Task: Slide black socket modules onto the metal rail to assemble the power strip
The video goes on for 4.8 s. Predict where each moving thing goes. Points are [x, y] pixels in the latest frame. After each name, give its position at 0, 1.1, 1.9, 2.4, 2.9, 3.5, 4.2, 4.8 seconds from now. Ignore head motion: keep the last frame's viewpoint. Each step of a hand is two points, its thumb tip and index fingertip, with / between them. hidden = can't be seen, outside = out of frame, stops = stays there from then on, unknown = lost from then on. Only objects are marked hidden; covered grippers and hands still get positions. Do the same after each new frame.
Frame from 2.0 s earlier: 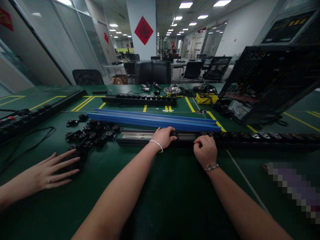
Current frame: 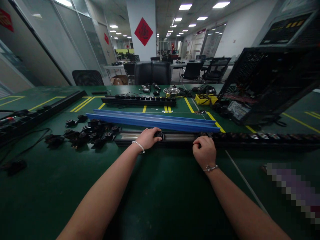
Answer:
black socket module: [159, 135] [147, 135] [138, 135] [130, 135] [125, 135] [117, 135] [98, 136] hidden
left hand: [160, 138]/[161, 132] [146, 138]/[148, 132] [137, 138]/[139, 132] [128, 138]/[130, 132] [122, 138]/[126, 131] [114, 138]/[118, 131] [98, 137]/[98, 131] [129, 136]/[129, 129]
right hand: [198, 144]/[194, 146] [198, 144]/[194, 146] [198, 144]/[194, 146] [198, 144]/[194, 146] [198, 144]/[194, 146] [198, 144]/[194, 146] [198, 144]/[194, 146] [198, 142]/[196, 136]

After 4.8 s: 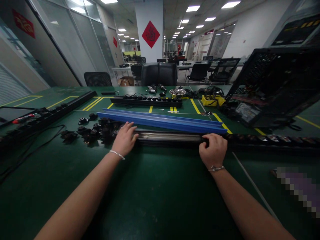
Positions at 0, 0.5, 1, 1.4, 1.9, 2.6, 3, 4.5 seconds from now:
black socket module: [206, 140] [202, 138] [197, 138] [193, 138] [189, 137] [183, 136] [181, 137] [179, 136]
left hand: [137, 134]/[137, 128] [161, 144]/[159, 133] [161, 145]/[159, 133] [160, 144]/[159, 134] [160, 144]/[160, 134] [160, 145]/[160, 134] [161, 145]/[160, 133] [180, 137]/[180, 133]
right hand: [205, 143]/[202, 136] [197, 140]/[207, 130] [195, 143]/[201, 130] [194, 145]/[196, 131] [192, 147]/[189, 136] [187, 149]/[183, 138] [187, 149]/[181, 137] [189, 148]/[186, 138]

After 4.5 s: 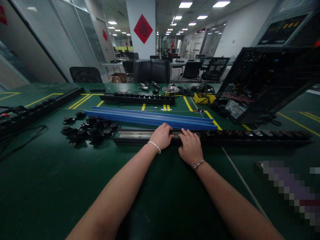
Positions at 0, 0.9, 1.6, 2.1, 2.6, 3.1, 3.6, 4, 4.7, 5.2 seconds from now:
black socket module: [171, 133] [160, 133] [152, 133] [146, 133] [140, 133] [133, 133] [126, 133] [123, 133] [112, 129] [105, 125]
left hand: [172, 135]/[172, 131] [162, 137]/[161, 128] [154, 136]/[153, 129] [147, 136]/[147, 129] [140, 136]/[141, 129] [133, 136]/[133, 129] [126, 136]/[127, 129] [124, 136]/[125, 129] [111, 133]/[111, 127] [106, 127]/[104, 122]

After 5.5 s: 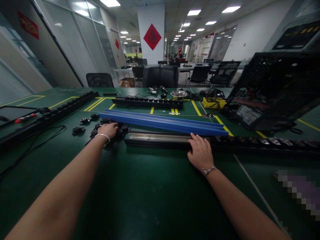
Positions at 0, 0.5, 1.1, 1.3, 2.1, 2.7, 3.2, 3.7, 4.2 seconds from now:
black socket module: hidden hidden [210, 141] [207, 141] [202, 141] [200, 141] [195, 141] [189, 140] [187, 139]
left hand: [117, 127]/[117, 125] [154, 136]/[154, 129] [160, 142]/[158, 133] unknown
right hand: [191, 149]/[188, 143] [191, 148]/[189, 140] [204, 141]/[209, 134] [202, 141]/[207, 135] [200, 144]/[201, 133] [199, 146]/[198, 137] [195, 147]/[193, 136] [190, 150]/[187, 137] [193, 148]/[191, 139]

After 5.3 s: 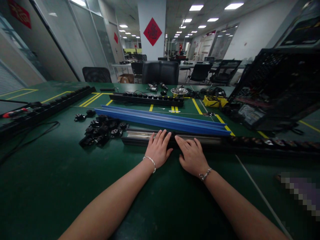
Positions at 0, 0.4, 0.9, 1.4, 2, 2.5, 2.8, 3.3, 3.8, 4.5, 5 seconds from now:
black socket module: [173, 139] [171, 136] [170, 136] [166, 135] [160, 135] [151, 135] [149, 135] [146, 134] [140, 134] [133, 134] [126, 133]
left hand: [171, 148]/[170, 133] [173, 151]/[178, 136] [172, 150]/[177, 137] [166, 149]/[171, 138] [162, 149]/[166, 137] [152, 148]/[156, 136] [149, 148]/[154, 136] [147, 147]/[151, 136] [140, 146]/[144, 135] [134, 145]/[137, 134] [128, 144]/[131, 134]
right hand: [182, 154]/[175, 137] [183, 152]/[174, 139] [185, 152]/[177, 140] [189, 148]/[184, 137] [184, 148]/[184, 137] stops

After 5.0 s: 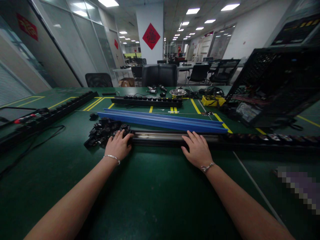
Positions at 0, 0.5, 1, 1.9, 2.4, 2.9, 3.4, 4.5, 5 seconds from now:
black socket module: [127, 133] [122, 134] [111, 136] hidden hidden hidden hidden hidden hidden
black socket module: hidden hidden hidden hidden [223, 138] [218, 138] [213, 138] [200, 137] [194, 137]
left hand: [129, 144]/[132, 135] [125, 144]/[126, 134] [118, 145]/[117, 138] [154, 140]/[151, 131] stops

